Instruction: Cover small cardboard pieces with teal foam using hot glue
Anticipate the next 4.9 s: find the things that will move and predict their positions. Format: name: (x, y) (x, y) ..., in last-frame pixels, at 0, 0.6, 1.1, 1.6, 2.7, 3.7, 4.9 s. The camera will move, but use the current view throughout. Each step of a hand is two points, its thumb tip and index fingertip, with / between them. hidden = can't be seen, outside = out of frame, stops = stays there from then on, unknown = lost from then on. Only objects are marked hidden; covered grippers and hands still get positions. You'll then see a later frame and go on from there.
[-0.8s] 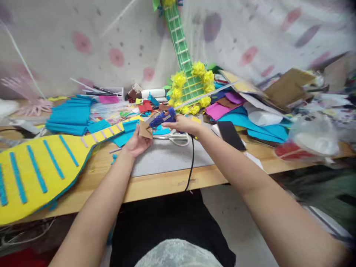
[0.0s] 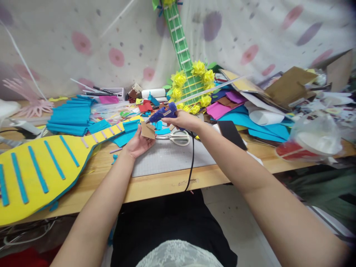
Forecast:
blue hot glue gun: (164, 113) (161, 112) (167, 120) (176, 118) (206, 116) (212, 120) (210, 121)
small brown cardboard square: (148, 131) (147, 131) (146, 130) (145, 129) (143, 128) (142, 127) (108, 120)
left hand: (139, 125)/(153, 126) (139, 124)/(152, 126) (138, 123)/(151, 123) (135, 123)/(150, 125) (133, 122)/(147, 123) (133, 123)/(145, 124) (92, 118)/(111, 115)
right hand: (162, 120)/(165, 122) (158, 119)/(162, 120) (164, 129)/(171, 129) (174, 126)/(178, 129) (201, 118)/(204, 121) (207, 123)/(210, 125) (158, 129)/(160, 128)

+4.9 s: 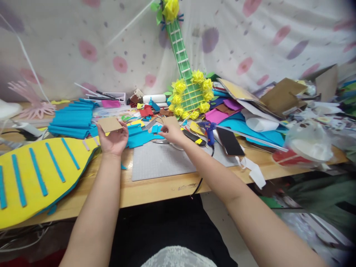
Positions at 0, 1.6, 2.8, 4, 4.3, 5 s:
small brown cardboard square: (110, 124) (138, 129) (165, 124) (158, 124) (153, 128) (152, 129)
ragged teal foam sheet: (141, 137) (141, 137) (150, 128) (149, 139) (149, 142) (150, 143)
right hand: (158, 133)/(160, 132) (144, 122)/(132, 129) (170, 124)/(164, 121) (161, 132)/(156, 119) (155, 136)/(153, 123) (155, 137)/(152, 124)

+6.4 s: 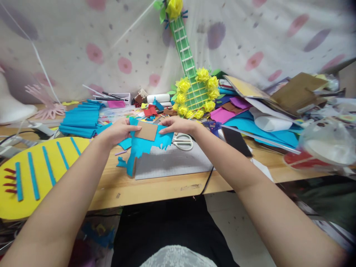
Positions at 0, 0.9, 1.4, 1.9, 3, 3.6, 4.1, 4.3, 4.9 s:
ragged teal foam sheet: (146, 142) (148, 141) (150, 142) (149, 143) (156, 138) (159, 137) (159, 134) stops
left hand: (144, 129)/(145, 126) (149, 128)/(147, 125) (152, 129)/(150, 127) (150, 123)/(149, 127) unknown
right hand: (159, 134)/(155, 132) (157, 133)/(159, 133) (151, 121)/(153, 133) (154, 132)/(148, 128) (157, 128)/(161, 121) (158, 128)/(162, 122) (160, 128)/(161, 128) (160, 127)/(160, 126) (160, 132)/(161, 128)

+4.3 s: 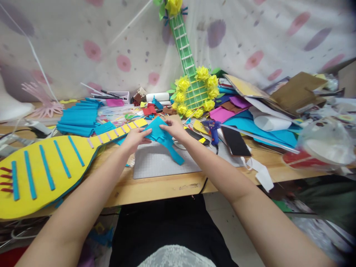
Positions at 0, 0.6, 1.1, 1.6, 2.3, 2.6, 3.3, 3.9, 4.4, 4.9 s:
ragged teal foam sheet: (159, 133) (158, 132) (159, 139) (161, 140) (161, 139) (160, 133) (160, 132) (159, 136) (160, 127) (160, 128)
left hand: (155, 130)/(153, 133) (153, 131)/(153, 134) (160, 129)/(154, 131) (160, 129)/(156, 129) (160, 128)/(156, 130) (160, 129)/(156, 131) (160, 132)/(156, 132) (156, 134)/(149, 124) (154, 129)/(149, 125) (152, 135)/(149, 129)
right hand: (159, 126)/(159, 126) (159, 131)/(159, 127) (159, 138)/(157, 130) (158, 131)/(159, 133) (156, 127)/(156, 129) (158, 130)/(158, 126) (163, 138)/(159, 127) (164, 142)/(161, 132) (165, 126)/(165, 121) (167, 127)/(169, 122)

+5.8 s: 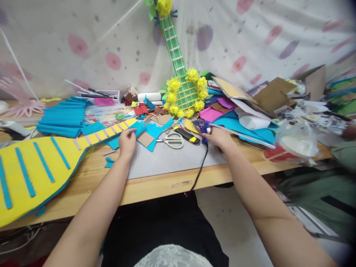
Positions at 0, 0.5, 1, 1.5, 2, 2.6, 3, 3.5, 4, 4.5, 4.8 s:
blue hot glue gun: (203, 127) (202, 125) (203, 119) (206, 115) (187, 115) (151, 126) stops
ragged teal foam sheet: (150, 133) (151, 133) (151, 133) (151, 132) (150, 132) (142, 133) (140, 132) (139, 132) (139, 132) (142, 133) (142, 133)
left hand: (133, 133)/(137, 130) (137, 136)/(139, 131) (137, 137)/(138, 131) (138, 138)/(137, 128) (136, 138)/(134, 127) (137, 137)/(132, 126) stops
right hand: (203, 134)/(209, 135) (198, 130)/(203, 130) (201, 125)/(204, 126) (205, 120)/(208, 122) (185, 121)/(187, 123) (150, 133)/(156, 133) (150, 134)/(155, 132) (149, 132)/(154, 131) (148, 133)/(153, 131) (152, 130)/(157, 129) (150, 131)/(156, 129)

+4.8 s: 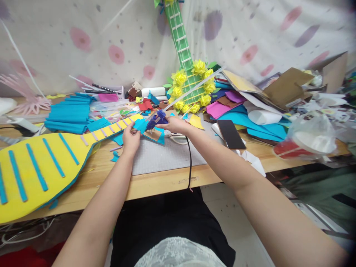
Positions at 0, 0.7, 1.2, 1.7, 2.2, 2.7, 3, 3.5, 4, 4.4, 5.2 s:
blue hot glue gun: (158, 119) (160, 116) (161, 116) (164, 117) (168, 118) (171, 119) (171, 119) (168, 117) (159, 116) (157, 119) (157, 121)
right hand: (156, 127)/(161, 125) (158, 123)/(163, 121) (159, 122)/(163, 120) (162, 123)/(167, 121) (167, 125)/(170, 122) (171, 127)/(173, 125) (171, 127)/(173, 125) (166, 125)/(169, 123) (158, 123)/(162, 120) (155, 127)/(158, 123) (156, 129)/(161, 127)

